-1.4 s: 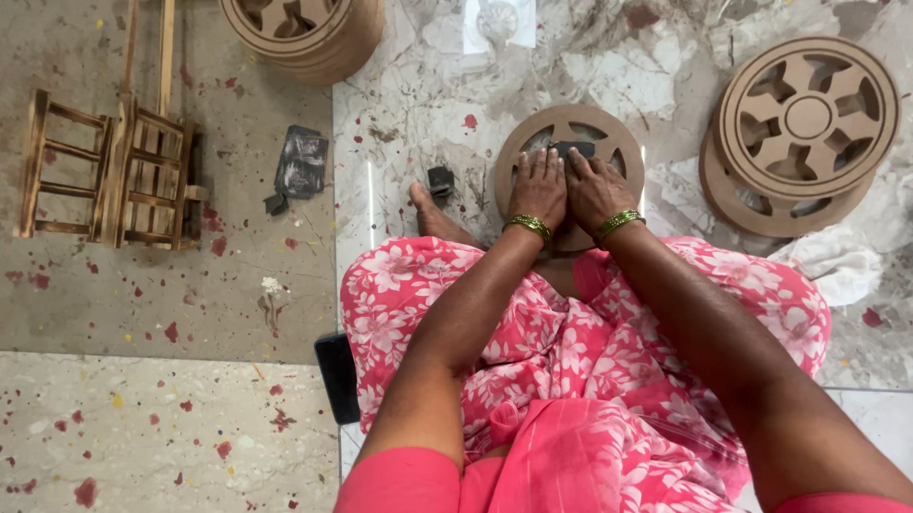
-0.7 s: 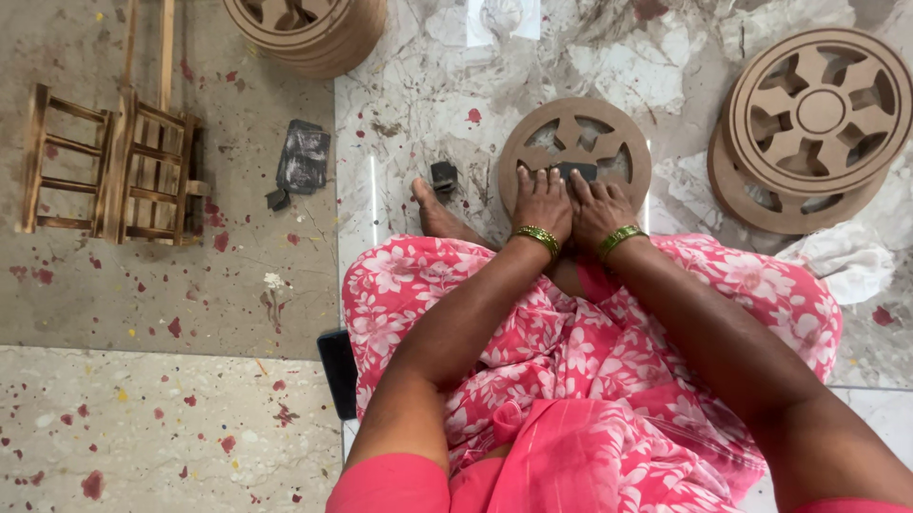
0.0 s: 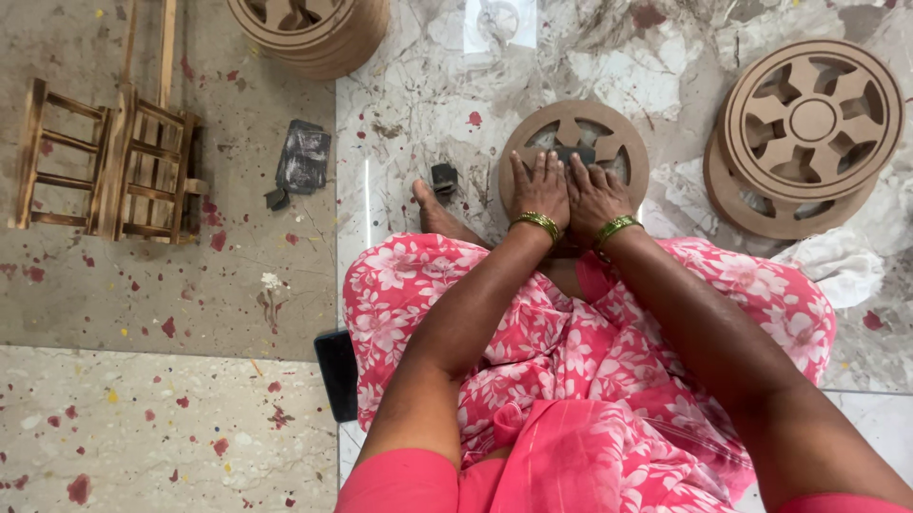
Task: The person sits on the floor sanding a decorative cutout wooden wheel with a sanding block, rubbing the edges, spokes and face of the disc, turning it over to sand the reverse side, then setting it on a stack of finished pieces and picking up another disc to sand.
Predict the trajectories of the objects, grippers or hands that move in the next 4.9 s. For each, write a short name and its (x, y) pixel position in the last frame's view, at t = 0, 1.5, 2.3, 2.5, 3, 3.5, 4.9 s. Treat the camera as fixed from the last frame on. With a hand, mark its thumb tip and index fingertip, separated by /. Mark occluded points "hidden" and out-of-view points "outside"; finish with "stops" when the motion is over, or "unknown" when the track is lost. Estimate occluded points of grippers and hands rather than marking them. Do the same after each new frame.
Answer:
left hand: (557, 187)/(558, 158) (560, 203)/(557, 177) (558, 190)/(559, 158) (558, 210)/(557, 177) (557, 200)/(558, 171) (559, 198)/(560, 166) (561, 192)/(562, 163)
right hand: (566, 211)/(565, 163) (561, 232)/(564, 176) (561, 221)/(567, 158) (561, 231)/(566, 173) (560, 227)/(564, 170) (562, 220)/(566, 163) (562, 233)/(572, 164)

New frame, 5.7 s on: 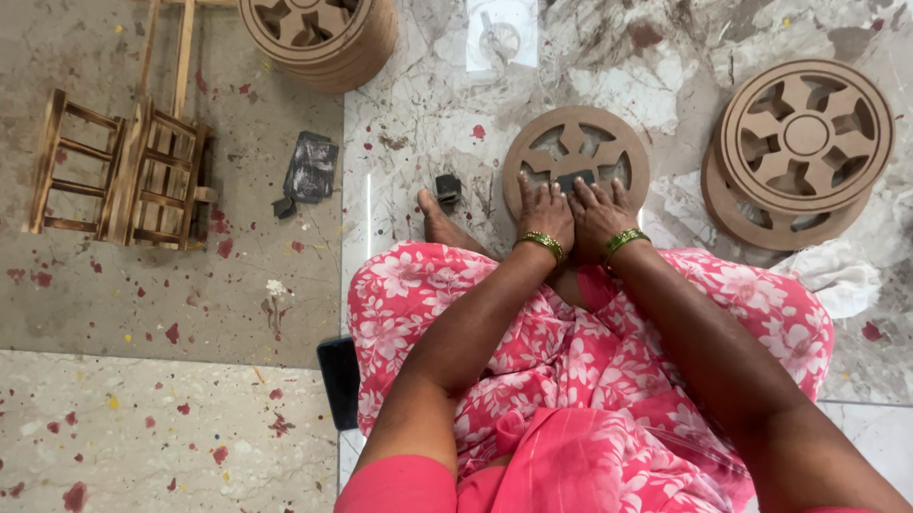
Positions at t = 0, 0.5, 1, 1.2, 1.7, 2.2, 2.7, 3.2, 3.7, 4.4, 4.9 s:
cutout wooden wheel: (575, 178) (575, 178) (575, 178) (575, 178) (575, 178) (575, 178) (581, 171) (577, 168) (545, 154) (546, 153) (546, 168)
black sanding block: (575, 182) (576, 180) (575, 170) (577, 169) (579, 175) (578, 177) (585, 167) (652, 125) (583, 181) (602, 170) (595, 194)
left hand: (561, 211)/(561, 187) (563, 211)/(563, 185) (562, 203)/(562, 175) (563, 202)/(563, 174) (564, 207)/(564, 180) (565, 211)/(563, 185) (540, 173)/(542, 150) (590, 225)/(599, 209) (561, 209)/(561, 197) (566, 227)/(565, 202) (570, 226)/(568, 225)
right hand: (563, 252)/(571, 187) (565, 249)/(572, 188) (563, 241)/(570, 177) (564, 241)/(573, 176) (565, 243)/(572, 179) (566, 249)/(573, 182) (584, 211)/(596, 143) (648, 139)/(656, 147) (584, 196)/(581, 192) (584, 206)/(600, 185) (599, 218)/(596, 204)

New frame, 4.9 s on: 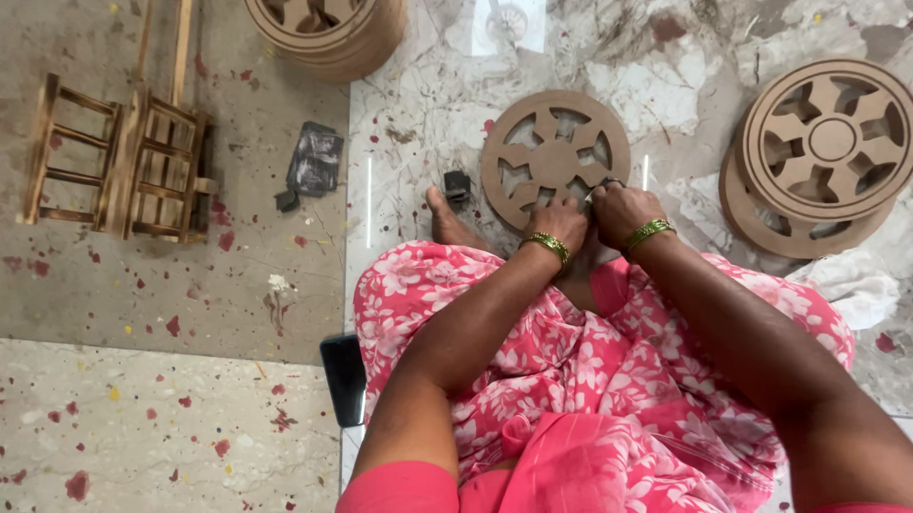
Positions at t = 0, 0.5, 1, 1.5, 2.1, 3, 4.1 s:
black sanding block: (605, 191) (623, 160) (634, 157) (632, 164) (600, 213) (596, 205) (638, 156)
left hand: (578, 223)/(575, 221) (587, 230)/(586, 226) (576, 233)/(577, 222) (578, 233)/(574, 238) (584, 230)/(579, 233) (573, 220)/(567, 219) (593, 211)/(595, 202)
right hand: (608, 215)/(606, 201) (615, 181)/(620, 173) (630, 168)/(635, 161) (623, 183)/(628, 176) (606, 215)/(612, 208) (596, 213)/(603, 209) (635, 167)/(641, 153)

